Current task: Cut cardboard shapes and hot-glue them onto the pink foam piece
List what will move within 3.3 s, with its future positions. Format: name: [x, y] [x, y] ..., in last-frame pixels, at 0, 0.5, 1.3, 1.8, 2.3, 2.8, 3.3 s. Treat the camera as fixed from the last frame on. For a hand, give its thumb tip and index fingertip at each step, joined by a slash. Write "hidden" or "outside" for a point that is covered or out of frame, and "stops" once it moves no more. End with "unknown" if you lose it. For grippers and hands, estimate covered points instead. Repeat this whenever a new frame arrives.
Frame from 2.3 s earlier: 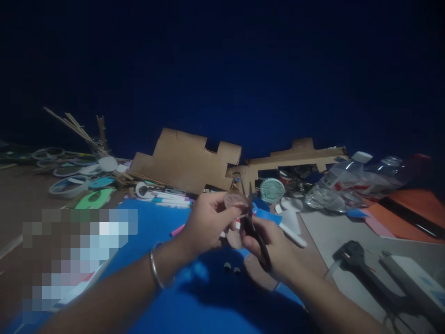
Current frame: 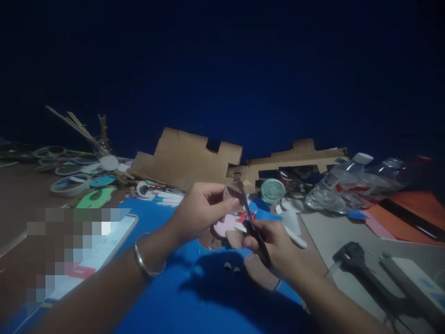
small rounded cardboard piece: [233, 197] [233, 195] [232, 199] [238, 204] [239, 210] [236, 210] [234, 208]
left hand: [239, 202]/[236, 210] [237, 199]/[229, 210] [234, 195]/[226, 209] [240, 209]/[232, 219] [241, 207]/[241, 214] [239, 205]/[233, 215] [238, 200]/[231, 213]

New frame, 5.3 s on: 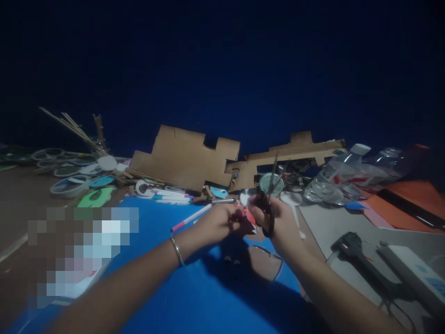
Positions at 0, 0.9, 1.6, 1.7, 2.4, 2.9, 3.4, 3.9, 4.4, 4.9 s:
black-handled scissors: [268, 199] [276, 205] [245, 223] stops
small oval cardboard piece: hidden [240, 208] [231, 196] [231, 197] [234, 199] [232, 197] stops
right hand: [248, 207]/[250, 204] [249, 208]/[252, 211] [230, 233]/[234, 235] [232, 231]/[233, 233] [233, 234]/[233, 234] [234, 233]/[244, 240] [234, 233]/[243, 239] [235, 232]/[246, 240] stops

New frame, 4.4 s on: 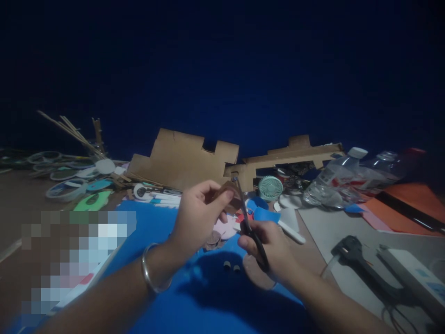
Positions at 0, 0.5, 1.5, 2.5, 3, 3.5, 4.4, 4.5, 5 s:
small oval cardboard piece: [231, 196] [231, 198] [235, 207] [235, 209] [233, 209] [233, 209] [233, 210] stops
left hand: [234, 191]/[231, 198] [234, 194]/[230, 203] [238, 198]/[231, 207] [239, 199]/[236, 206] [237, 194]/[234, 204] [235, 194]/[237, 202] [233, 191]/[237, 205] [232, 193]/[238, 205] [231, 197]/[232, 215]

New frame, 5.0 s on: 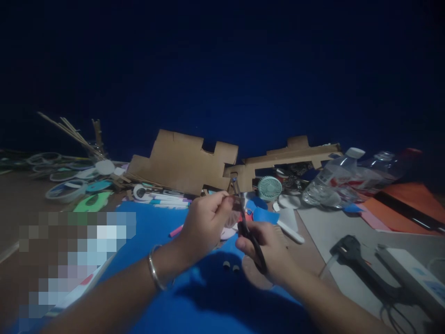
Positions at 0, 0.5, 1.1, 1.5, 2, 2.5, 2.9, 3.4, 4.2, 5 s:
small oval cardboard piece: [232, 213] [232, 206] [236, 202] [232, 206] [236, 204] [230, 203] [233, 199] [228, 200] [231, 197] [232, 198]
left hand: [230, 197]/[231, 215] [237, 198]/[235, 214] [238, 204]/[233, 224] [236, 205]/[223, 225] [241, 203]/[239, 214] [236, 206]/[237, 212] [237, 200]/[235, 204] [235, 201]/[233, 206] [237, 199]/[233, 214] [238, 206]/[235, 215]

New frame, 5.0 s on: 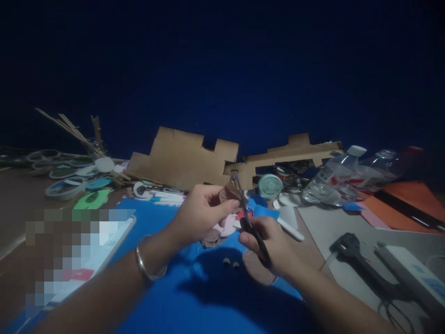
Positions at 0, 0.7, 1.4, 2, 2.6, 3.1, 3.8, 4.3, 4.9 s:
black-handled scissors: [249, 225] [251, 226] [250, 226] [249, 225] [250, 225] [249, 224] [249, 226] [265, 207] [289, 211]
small oval cardboard piece: [232, 195] [234, 198] [236, 197] [234, 204] [233, 209] [234, 213] [232, 217] [228, 203] hidden
left hand: [239, 203]/[236, 212] [236, 192]/[237, 202] [239, 202]/[238, 210] [233, 192]/[237, 206] [235, 194]/[240, 206] [236, 200]/[240, 212] [237, 204]/[239, 217] [228, 204]/[223, 211] [213, 239]/[206, 238]
right hand: [234, 235]/[250, 242] [241, 237]/[253, 244] [237, 237]/[249, 243] [236, 236]/[250, 243] [234, 238]/[253, 244] [235, 240]/[249, 243] [234, 241]/[251, 245] [246, 205]/[252, 217] [265, 216]/[265, 208]

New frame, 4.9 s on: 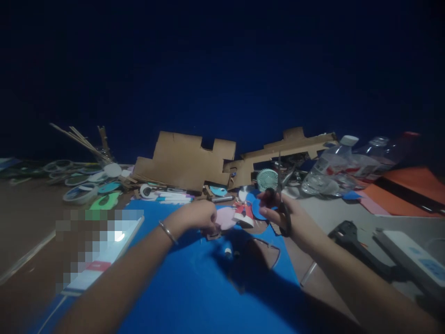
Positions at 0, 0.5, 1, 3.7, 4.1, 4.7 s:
black-handled scissors: [280, 200] [284, 232] [271, 243] [281, 238] [267, 246] [238, 194]
large notched cardboard sheet: [185, 163] [185, 163] [185, 163] [198, 166] [181, 117] [208, 120]
left hand: [215, 231]/[208, 231] [217, 231]/[215, 231] [223, 219]/[225, 221] [179, 165]/[173, 163] [150, 146]/[151, 146] [174, 159]/[180, 159]
right hand: [258, 207]/[259, 200] [268, 249]/[268, 225] [275, 251]/[267, 240] [268, 253]/[270, 248] [248, 252]/[245, 235] [220, 198]/[226, 202]

